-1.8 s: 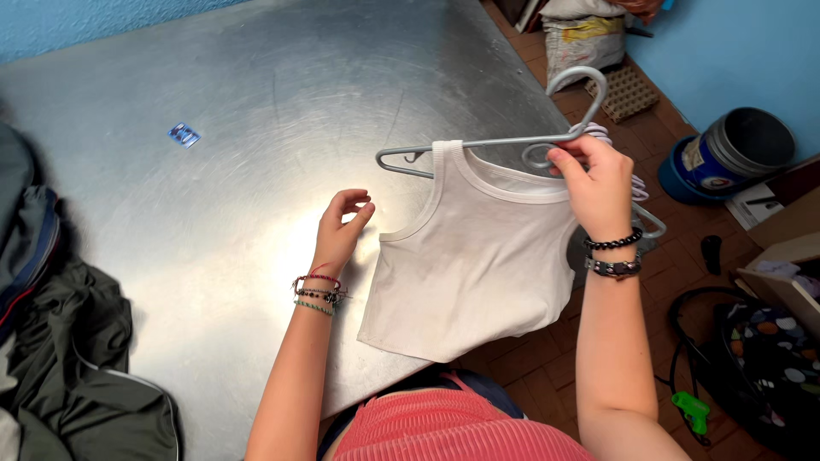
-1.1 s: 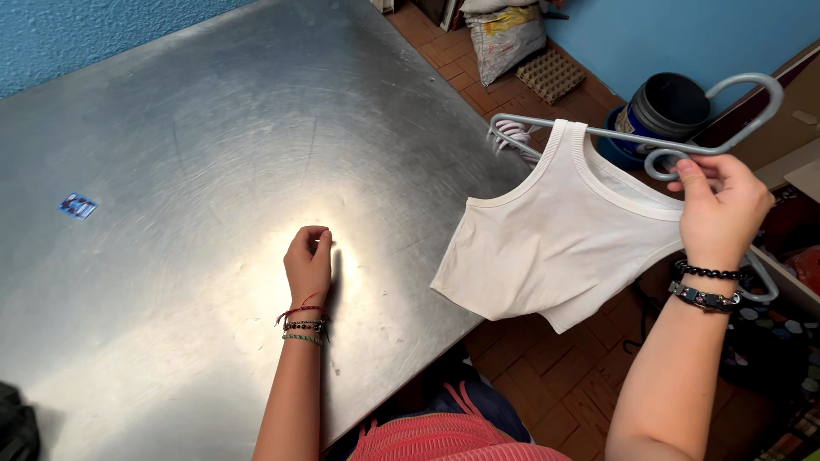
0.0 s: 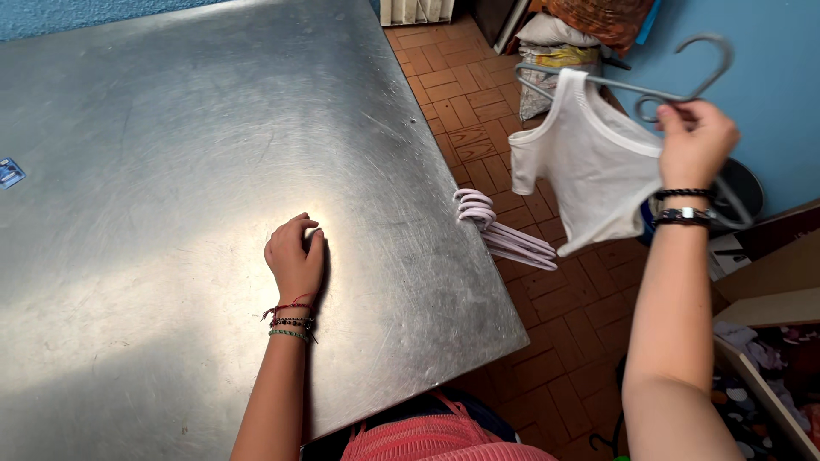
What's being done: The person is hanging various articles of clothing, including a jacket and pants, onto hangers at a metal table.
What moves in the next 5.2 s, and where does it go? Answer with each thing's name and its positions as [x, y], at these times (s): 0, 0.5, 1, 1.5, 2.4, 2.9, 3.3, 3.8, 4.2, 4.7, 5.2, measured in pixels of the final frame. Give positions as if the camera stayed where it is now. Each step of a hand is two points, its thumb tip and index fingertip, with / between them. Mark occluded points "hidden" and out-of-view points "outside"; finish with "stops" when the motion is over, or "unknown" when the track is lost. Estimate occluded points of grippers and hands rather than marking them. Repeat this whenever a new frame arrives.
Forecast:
white tank top: [593, 166] [486, 181] hidden hidden hidden hidden hidden hidden hidden hidden hidden
gray plastic hanger: [653, 100] [493, 145] [462, 164] [452, 165] [435, 181] [421, 193] stops
right hand: [660, 105]/[665, 106] [498, 153]/[500, 144] [461, 180]/[459, 168] [450, 182]/[448, 171] [396, 185]/[386, 179] [166, 336]/[156, 332] [80, 368]/[71, 364] [48, 385]/[39, 379] [82, 394]/[74, 389] [21, 378]/[77, 347] [55, 358]/[66, 340]

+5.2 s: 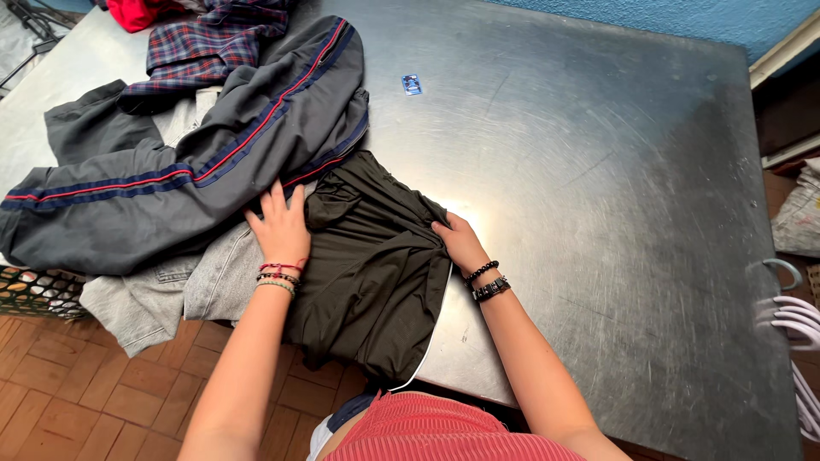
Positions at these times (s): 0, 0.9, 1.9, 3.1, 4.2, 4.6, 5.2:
dark olive hooded jacket: [365, 269] [404, 270] [489, 283] [530, 301] [532, 311] [535, 300] [542, 271]
left hand: [293, 213]/[299, 190] [245, 209]/[258, 182] [232, 212]/[247, 178] [344, 186]/[354, 166] [494, 244]/[522, 205] [524, 223]/[533, 230] [503, 124]/[489, 143]
right hand: [430, 221]/[428, 212] [550, 228]/[547, 218] [709, 282]/[706, 274] [815, 342]/[810, 328] [602, 290]/[604, 271] [726, 198]/[719, 222] [762, 213]/[769, 200]

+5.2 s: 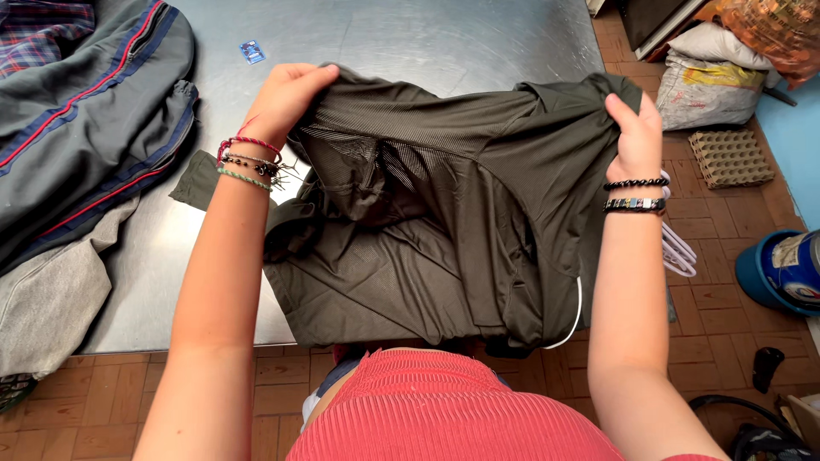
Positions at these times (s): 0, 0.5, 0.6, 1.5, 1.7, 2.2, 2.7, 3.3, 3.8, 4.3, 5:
dark olive hooded jacket: [442, 211] [445, 201] [443, 197] [426, 178] [406, 196] [427, 182] [437, 186] [416, 235] [380, 236] [352, 240] [333, 222]
left hand: [338, 70]/[330, 95] [291, 63]/[299, 54] [310, 57]/[307, 53] [311, 42]/[310, 50] [307, 39]/[309, 46] [298, 29]/[310, 39] [289, 37]/[305, 44] [450, 130]/[440, 127] [378, 130]/[384, 108] [380, 235]/[348, 186] [295, 140]/[327, 130]
right hand: [607, 96]/[610, 83] [678, 58]/[706, 29] [684, 59]/[712, 30] [567, 84]/[595, 38] [490, 170]/[515, 107] [594, 72]/[607, 22] [638, 17]/[660, 18] [459, 156]/[458, 69] [440, 201]/[444, 136] [407, 162]/[387, 152] [405, 254]/[397, 222]

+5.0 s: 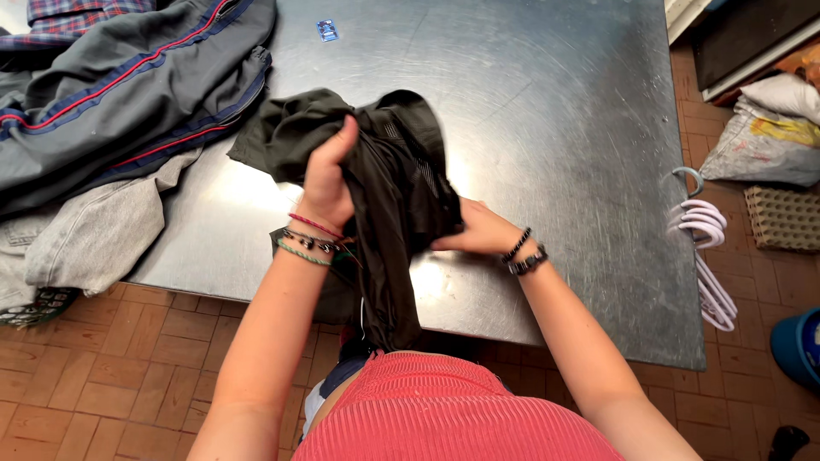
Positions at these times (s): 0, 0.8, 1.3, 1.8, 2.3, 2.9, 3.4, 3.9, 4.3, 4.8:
dark olive hooded jacket: [372, 205] [446, 242] [513, 285] [460, 224] [444, 225] stops
pale pink plastic hanger: hidden hidden hidden hidden hidden hidden [713, 254] [714, 261] [744, 309] outside
left hand: [353, 120]/[384, 115] [405, 132]/[415, 127] [397, 132]/[399, 133] unknown
right hand: [434, 249]/[431, 217] [590, 318]/[580, 292] [721, 416]/[743, 423] [646, 280]/[655, 260] [531, 230]/[531, 226] [706, 241]/[719, 238] [702, 245]/[721, 243] [709, 241]/[711, 249] [765, 275]/[769, 286] outside

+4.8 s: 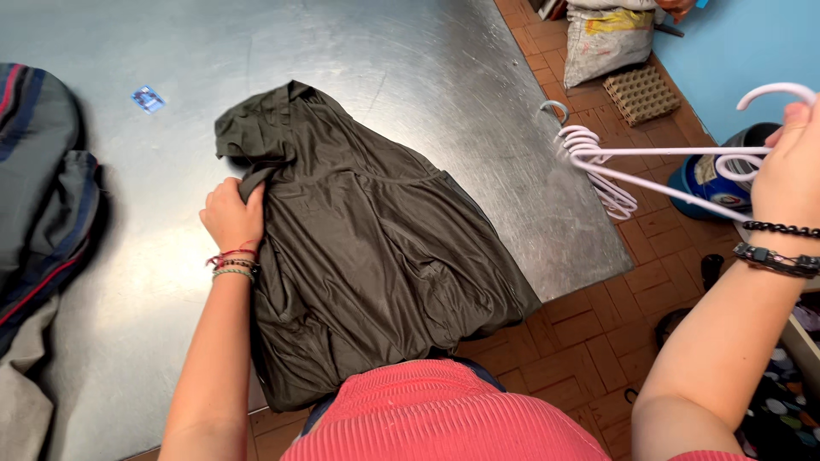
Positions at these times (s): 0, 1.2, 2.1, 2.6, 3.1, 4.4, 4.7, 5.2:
dark olive hooded jacket: [372, 250] [314, 267] [290, 292] [306, 280] [277, 302] [298, 294] [311, 286] [318, 277]
pale pink plastic hanger: [730, 173] [361, 229] [347, 242] [342, 217] [330, 240] [297, 258] [287, 262] [273, 257]
left hand: [260, 184]/[243, 193] [149, 255]/[158, 257] [296, 265]/[278, 254] [227, 308]/[225, 310] [109, 345]/[97, 335] [255, 251]/[241, 261] [241, 251]/[229, 270] [228, 246]/[215, 265]
right hand: [795, 106]/[783, 127] [351, 194]/[357, 154] [305, 205]/[319, 174] [327, 180]/[339, 164] [318, 207]/[324, 202] [277, 224]/[277, 208] [372, 183]/[382, 185] [417, 191]/[418, 185]

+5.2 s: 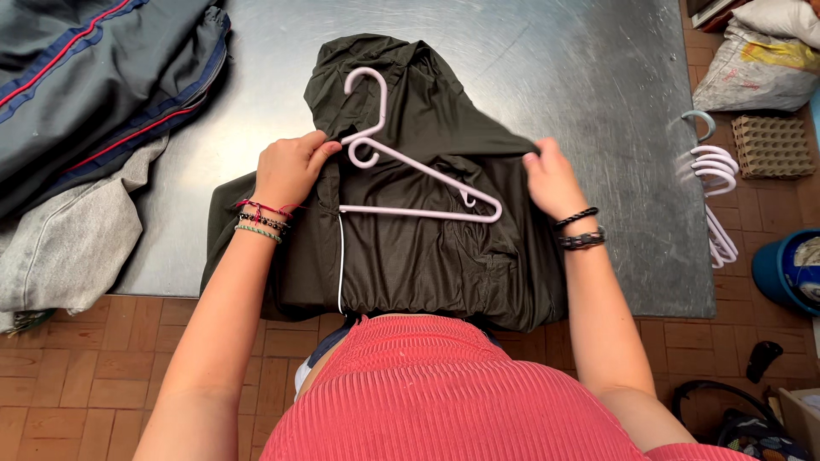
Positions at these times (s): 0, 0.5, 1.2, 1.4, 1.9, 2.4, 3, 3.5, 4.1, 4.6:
dark olive hooded jacket: [404, 205] [401, 217] [399, 209] [409, 206] [416, 203] [418, 191] [432, 190] [429, 152] [431, 120] [421, 113]
pale pink plastic hanger: [372, 169] [384, 166] [372, 126] [373, 112] [368, 96] [393, 72] [431, 65] [424, 6] outside outside
left hand: [337, 143]/[318, 158] [353, 142]/[333, 156] [351, 114]/[341, 133] [345, 97]/[338, 118] [337, 84]/[331, 110] [362, 57]/[345, 84] [412, 48]/[390, 60] outside/[384, 6] outside [403, 66]/[379, 36]
right hand: [529, 156]/[530, 151] [515, 105]/[508, 88] [549, 138]/[518, 146] [521, 211]/[508, 206] [554, 247]/[547, 243] [632, 301]/[646, 282] [475, 178]/[484, 150] [467, 100]/[477, 74] [472, 42]/[481, 16] [469, 39]/[481, 14]

